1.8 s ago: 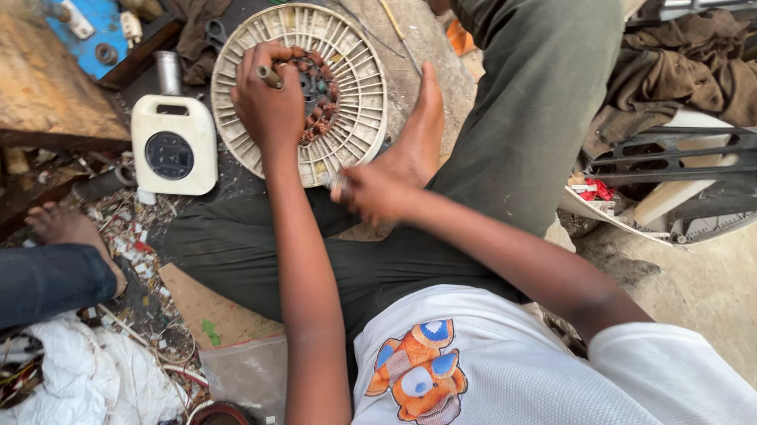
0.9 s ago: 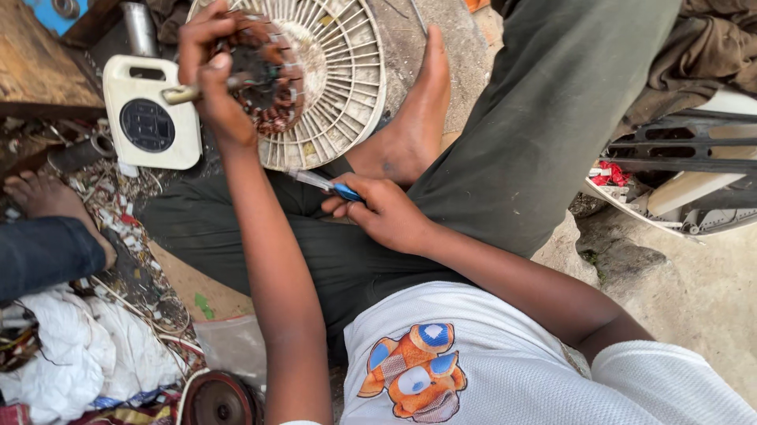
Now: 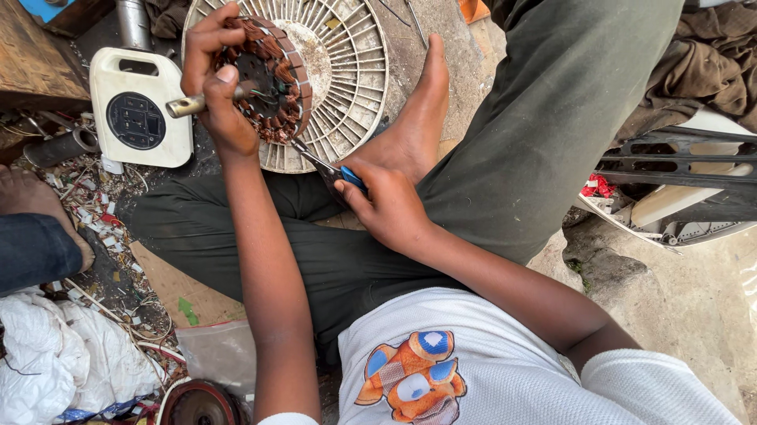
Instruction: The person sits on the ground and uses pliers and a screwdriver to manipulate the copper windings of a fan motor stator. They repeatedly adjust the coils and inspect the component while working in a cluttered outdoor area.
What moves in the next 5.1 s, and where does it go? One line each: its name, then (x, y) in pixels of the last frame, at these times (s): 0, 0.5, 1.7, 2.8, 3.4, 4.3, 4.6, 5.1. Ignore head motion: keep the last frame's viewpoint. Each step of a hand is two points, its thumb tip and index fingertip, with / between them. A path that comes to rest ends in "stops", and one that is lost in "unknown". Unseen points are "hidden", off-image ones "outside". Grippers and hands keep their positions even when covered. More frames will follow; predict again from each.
fan motor stator with copper windings: (263, 83) (277, 88) (302, 76) (301, 71) (301, 71) (301, 56) (298, 58) (293, 57)
blue-handled wire cutters: (335, 174) (335, 176) (320, 146) (295, 141) (300, 151) (312, 129) (324, 123) (311, 146)
left hand: (230, 76)/(241, 35) (238, 79)/(255, 46) (268, 68)/(266, 45) (307, 183)/(339, 158) (288, 171)/(311, 166) (270, 115)/(263, 90) (266, 109)/(261, 94) (248, 99)/(246, 91)
right hand: (339, 184)/(336, 170) (341, 188)/(336, 167) (335, 148)/(330, 134) (309, 154)/(313, 147) (296, 172)/(294, 161) (307, 139)/(303, 152) (310, 133)/(312, 143) (303, 147)/(301, 161)

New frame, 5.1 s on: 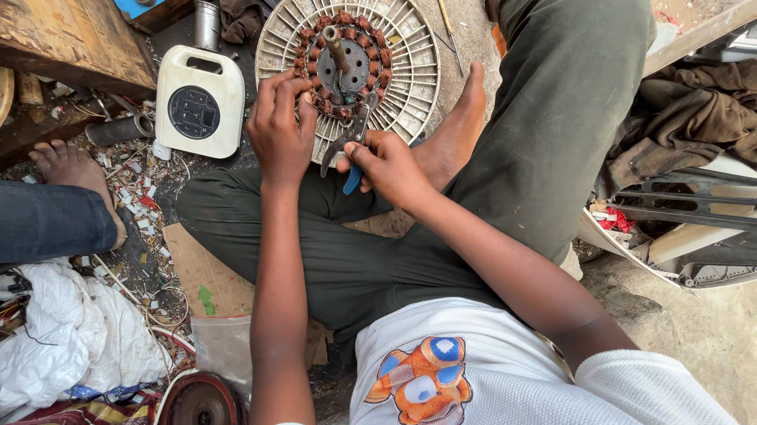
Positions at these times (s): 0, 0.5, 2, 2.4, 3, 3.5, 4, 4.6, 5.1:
fan motor stator with copper windings: (343, 67) (345, 70) (351, 89) (344, 94) (342, 94) (341, 94) (347, 98) (326, 72) (326, 72)
blue-handled wire cutters: (352, 144) (363, 129) (370, 154) (367, 154) (372, 156) (375, 155) (374, 169) (394, 161) (420, 34)
left hand: (303, 95)/(303, 87) (315, 120)/(308, 105) (304, 86)/(289, 75) (308, 99)/(288, 86) (306, 100)/(290, 86) (307, 97)/(292, 85) (302, 90)/(293, 82) (277, 80)/(282, 72) (287, 94)/(281, 81)
right hand: (345, 144)/(340, 157) (364, 146)/(362, 152) (368, 169)/(378, 176) (373, 166)/(385, 153) (366, 172)/(378, 168) (354, 162)/(386, 184) (356, 176)/(372, 188) (380, 168)/(386, 170) (415, 53)/(432, 41)

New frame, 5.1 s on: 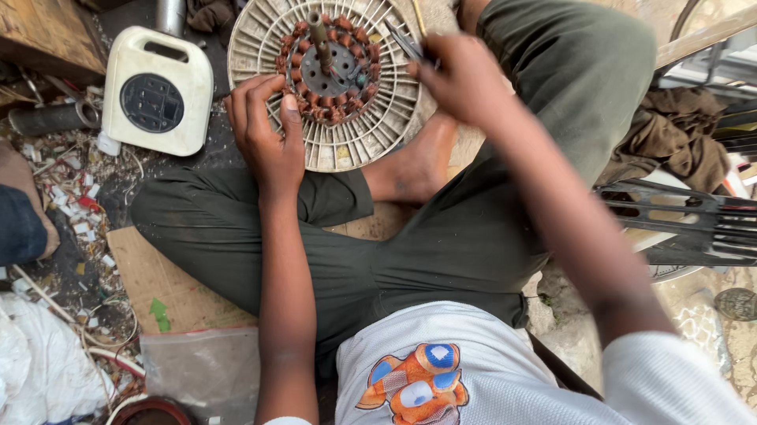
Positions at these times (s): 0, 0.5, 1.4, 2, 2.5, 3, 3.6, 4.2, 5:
fan motor stator with copper windings: (328, 70) (328, 70) (328, 70) (314, 88) (327, 124) (348, 35) (329, 90) (329, 90) (321, 85)
blue-handled wire cutters: (416, 52) (369, 43) stops
long screwdriver with yellowish handle: (420, 19) (418, 20) outside outside (294, 59) outside outside (571, 192) (498, 218)
left hand: (286, 100)/(280, 86) (282, 106)/(278, 94) (280, 116)/(273, 104) (287, 80)/(303, 77) (286, 123)/(299, 85) (241, 55)/(304, 71) (197, 116)/(193, 111) (312, 176)/(293, 166) (330, 93)/(305, 70)
right hand: (411, 69)/(424, 59) outside outside outside (348, 72)/(355, 71) outside outside (527, 171)/(517, 158) (498, 227)/(476, 187)

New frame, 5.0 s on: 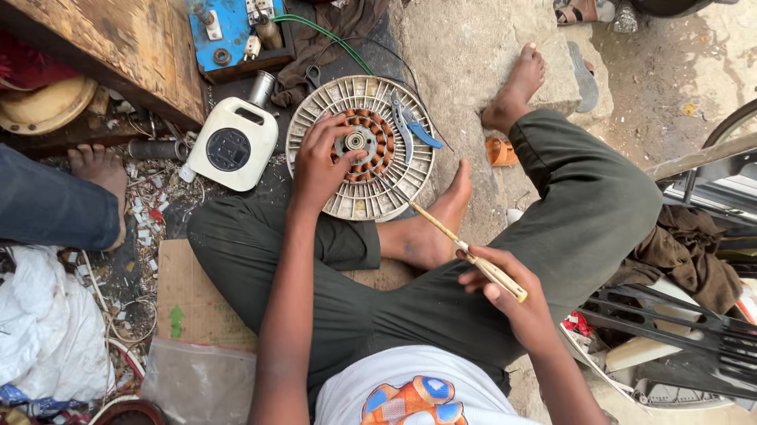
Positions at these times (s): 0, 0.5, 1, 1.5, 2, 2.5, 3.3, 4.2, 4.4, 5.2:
fan motor stator with copper windings: (358, 146) (354, 133) (340, 116) (342, 113) (339, 112) (339, 113) (343, 109) (343, 110) (345, 108) (319, 129)
long screwdriver with yellowish handle: (459, 244) (456, 238) (439, 227) (431, 230) (428, 235) (441, 231) (427, 210) (430, 202) (435, 174) (365, 138)
left hand: (365, 155)/(349, 135) (358, 140)/(340, 126) (348, 120)/(331, 102) (351, 117)/(335, 96) (348, 115)/(334, 95) (349, 115)/(335, 94) (349, 115)/(337, 93) (351, 111)/(339, 90) (350, 110)/(340, 91) (326, 123)/(315, 99)
right hand: (486, 288)/(473, 251) (485, 283)/(467, 243) (453, 264)/(453, 231) (444, 269)/(441, 238) (441, 276)/(436, 241) (450, 265)/(450, 236) (441, 259)/(437, 224) (430, 225)/(443, 207) (458, 227)/(460, 192) (504, 115)/(499, 76)

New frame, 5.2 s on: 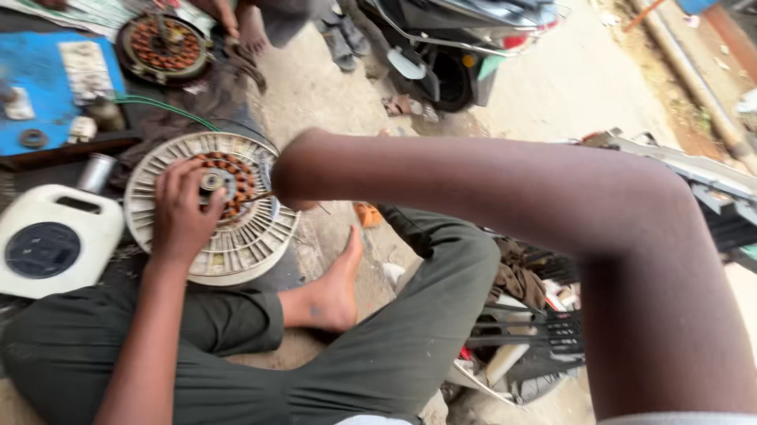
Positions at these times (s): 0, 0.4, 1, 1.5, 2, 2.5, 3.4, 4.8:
fan motor stator with copper windings: (219, 188) (244, 167) (234, 170) (234, 170) (234, 170) (234, 170) (234, 170) (229, 157)
long screwdriver with yellowish handle: (263, 196) (292, 206) (357, 229) (317, 223) (187, 272) (205, 267) (233, 258) (233, 258)
needle-nose pliers with dark teal handles: hidden hidden outside outside (101, 338) (224, 300) (292, 225) (284, 188)
left hand: (223, 182)/(209, 159) (252, 170)/(240, 144) (138, 189)/(119, 159) outside (47, 363)/(72, 338) (223, 286)/(231, 282) (189, 176)/(189, 176) (223, 148)/(185, 136)
right hand: (389, 165)/(379, 136) (369, 152)/(363, 123) (356, 243)/(348, 241) (330, 254)/(330, 235) (215, 296)/(199, 273) (234, 294)/(196, 263) (293, 236)/(290, 247) (281, 199)/(298, 202)

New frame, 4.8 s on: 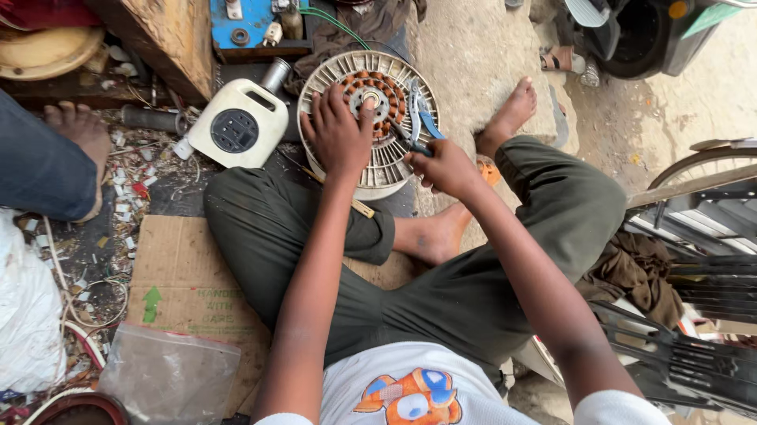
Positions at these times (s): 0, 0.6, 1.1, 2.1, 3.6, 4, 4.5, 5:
fan motor stator with copper windings: (369, 105) (364, 103) (371, 98) (369, 95) (364, 100) (377, 97) stops
needle-nose pliers with dark teal handles: (412, 144) (436, 164) (413, 157) (404, 144) (419, 149) (407, 151) (401, 143) (395, 147)
left hand: (366, 95)/(335, 79) (362, 74)/(339, 59) (362, 77)/(341, 60) (363, 76)/(341, 59) (353, 73)/(337, 58) (390, 125)/(384, 118) stops
right hand: (408, 154)/(421, 160) (436, 181)/(446, 176) (416, 179)/(413, 172) (405, 164)/(421, 156) (413, 157)/(420, 168) (412, 168)/(412, 174) (401, 157)/(404, 164) (389, 158)/(397, 165)

